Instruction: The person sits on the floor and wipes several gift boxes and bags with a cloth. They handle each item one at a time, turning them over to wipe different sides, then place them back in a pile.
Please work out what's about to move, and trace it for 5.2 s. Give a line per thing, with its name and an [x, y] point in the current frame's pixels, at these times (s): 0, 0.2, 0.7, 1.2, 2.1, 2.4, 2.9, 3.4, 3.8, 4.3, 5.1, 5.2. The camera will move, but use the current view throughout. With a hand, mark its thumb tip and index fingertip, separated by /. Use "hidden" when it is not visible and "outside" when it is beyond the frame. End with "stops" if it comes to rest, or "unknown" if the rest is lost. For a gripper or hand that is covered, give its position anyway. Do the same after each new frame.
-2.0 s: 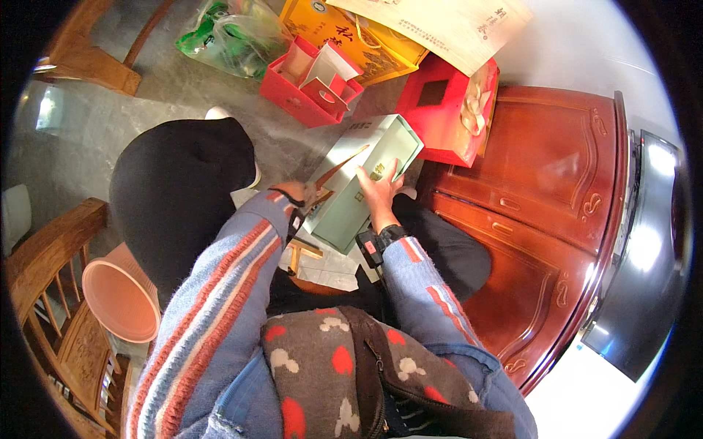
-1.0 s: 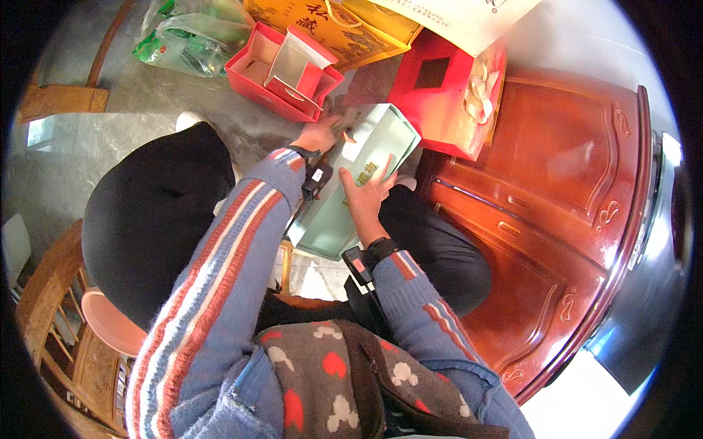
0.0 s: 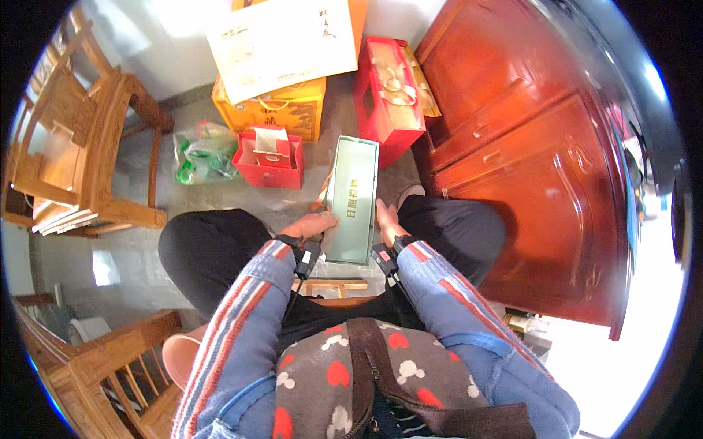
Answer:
pale green gift box in matching bag: [351, 200] [348, 198] [347, 183] [345, 140] [347, 101] stops
long red gift bag with cream ribbons: [389, 101] [389, 101] [389, 101] [389, 101] [389, 101] [389, 101] [387, 100] [389, 120] [389, 163] [386, 156] stops
grey wiping cloth: [319, 230] [329, 226] [329, 227] [334, 228] [347, 235] [351, 233] [350, 234] [351, 223] [349, 207] [368, 202] [365, 162] [356, 196]
left hand: [336, 221]/[335, 226] [338, 230]/[330, 227] [341, 229]/[330, 217] [342, 231]/[332, 219] [352, 244]/[344, 228] [352, 244]/[346, 227] [357, 239]/[348, 225] [358, 228]/[351, 215] [354, 205]/[345, 196] [370, 208]/[368, 195] [366, 169]/[367, 162] [361, 195]/[362, 191]
right hand: [367, 194]/[377, 200] [364, 213]/[357, 225] [365, 206]/[346, 218] [376, 177]/[363, 181] [368, 124]/[351, 134] [362, 123]/[364, 121] [390, 139]/[397, 131] [395, 164]/[401, 162] [381, 225]/[387, 222] [373, 224]/[381, 219] stops

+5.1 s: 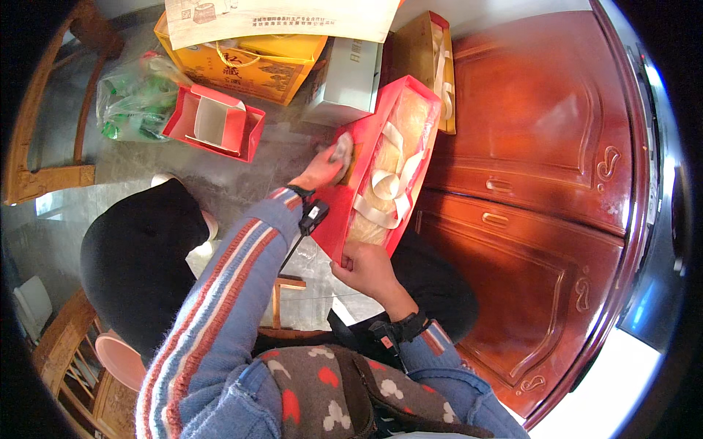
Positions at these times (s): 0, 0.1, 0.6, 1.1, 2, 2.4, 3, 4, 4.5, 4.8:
long red gift bag with cream ribbons: [379, 173] [377, 173] [371, 204] [369, 212] [370, 201] [397, 232] [398, 223] [356, 178] [356, 169] [359, 174]
grey wiping cloth: [342, 153] [317, 186] [354, 155] [366, 135] [304, 186] [347, 228] [432, 224] [424, 137] [365, 146] [321, 210]
left hand: [341, 163]/[344, 153] [323, 188]/[326, 181] [356, 165]/[359, 152] [365, 145]/[369, 134] [314, 198]/[311, 193] [359, 237]/[352, 207] [389, 250]/[403, 193] [323, 221]/[346, 175] [326, 221]/[346, 175] [328, 227]/[352, 180]
right hand: [335, 264]/[347, 263] [334, 266]/[346, 265] [320, 297]/[332, 295] [314, 308]/[325, 305] [291, 278]/[297, 272] [357, 246]/[364, 204] [438, 221]/[436, 216] [417, 140]/[430, 131] [363, 143]/[368, 136] [320, 191]/[321, 184]

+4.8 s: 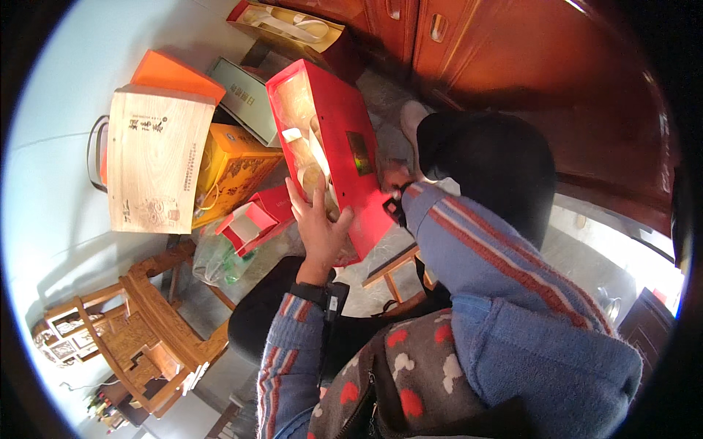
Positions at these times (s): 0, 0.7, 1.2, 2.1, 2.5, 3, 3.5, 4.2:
long red gift bag with cream ribbons: [327, 159] [333, 176] [353, 205] [370, 161] [361, 168] [363, 141] [351, 124] [282, 67]
grey wiping cloth: [391, 172] [382, 231] [413, 208] [384, 228] [388, 222] [394, 215] [400, 207] [336, 136]
left hand: [347, 209]/[320, 173] [340, 205]/[309, 173] [324, 224]/[331, 223] [378, 218]/[383, 212] [377, 212]/[384, 201] [377, 205]/[387, 197] [384, 195]/[394, 185] [326, 130]/[334, 117]
right hand: [373, 164]/[371, 157] [374, 218]/[370, 216] [403, 207]/[408, 190] [361, 158]/[383, 110] [372, 157]/[367, 124] [373, 149]/[350, 123] [362, 128]/[363, 85] [335, 84]/[338, 75]

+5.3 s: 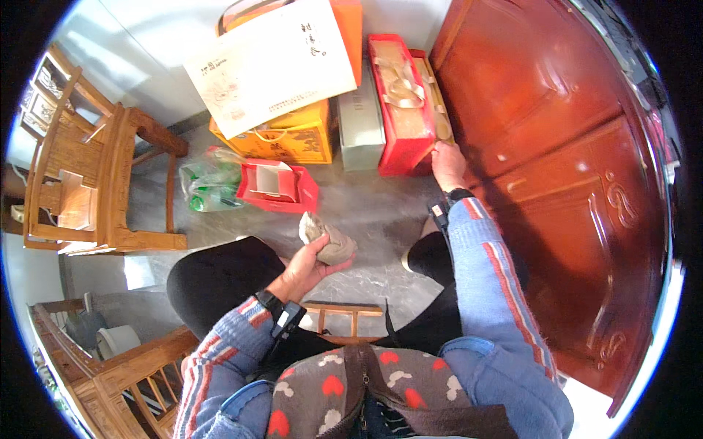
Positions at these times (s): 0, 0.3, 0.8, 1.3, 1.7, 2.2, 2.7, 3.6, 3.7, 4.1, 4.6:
slim gold and dark red gift bag: [436, 108] [425, 144] [400, 212] [396, 232] [409, 238] [406, 243] [400, 232] [401, 241] [402, 240] [402, 233] [402, 256]
grey wiping cloth: [327, 241] [329, 230] [333, 229] [352, 236] [391, 238] [413, 174] [384, 215] [363, 296] [367, 288] [362, 250] [376, 264]
left hand: [326, 232]/[339, 233] [330, 227]/[340, 225] [336, 226]/[341, 227] [362, 248]/[363, 240] [394, 250]/[393, 231] [416, 188]/[415, 174] [390, 223]/[389, 210] [371, 292]/[364, 295] [373, 288]/[367, 289] [365, 245]/[373, 247] [365, 246]/[395, 255]
right hand: [432, 149]/[436, 151] [425, 191]/[430, 193] [356, 265]/[362, 262] [406, 206]/[440, 188] [408, 206]/[451, 197] [409, 205]/[443, 193] [408, 205]/[441, 193] [405, 206]/[439, 195] [405, 205]/[440, 194] [412, 212]/[431, 205] [362, 264]/[377, 229]

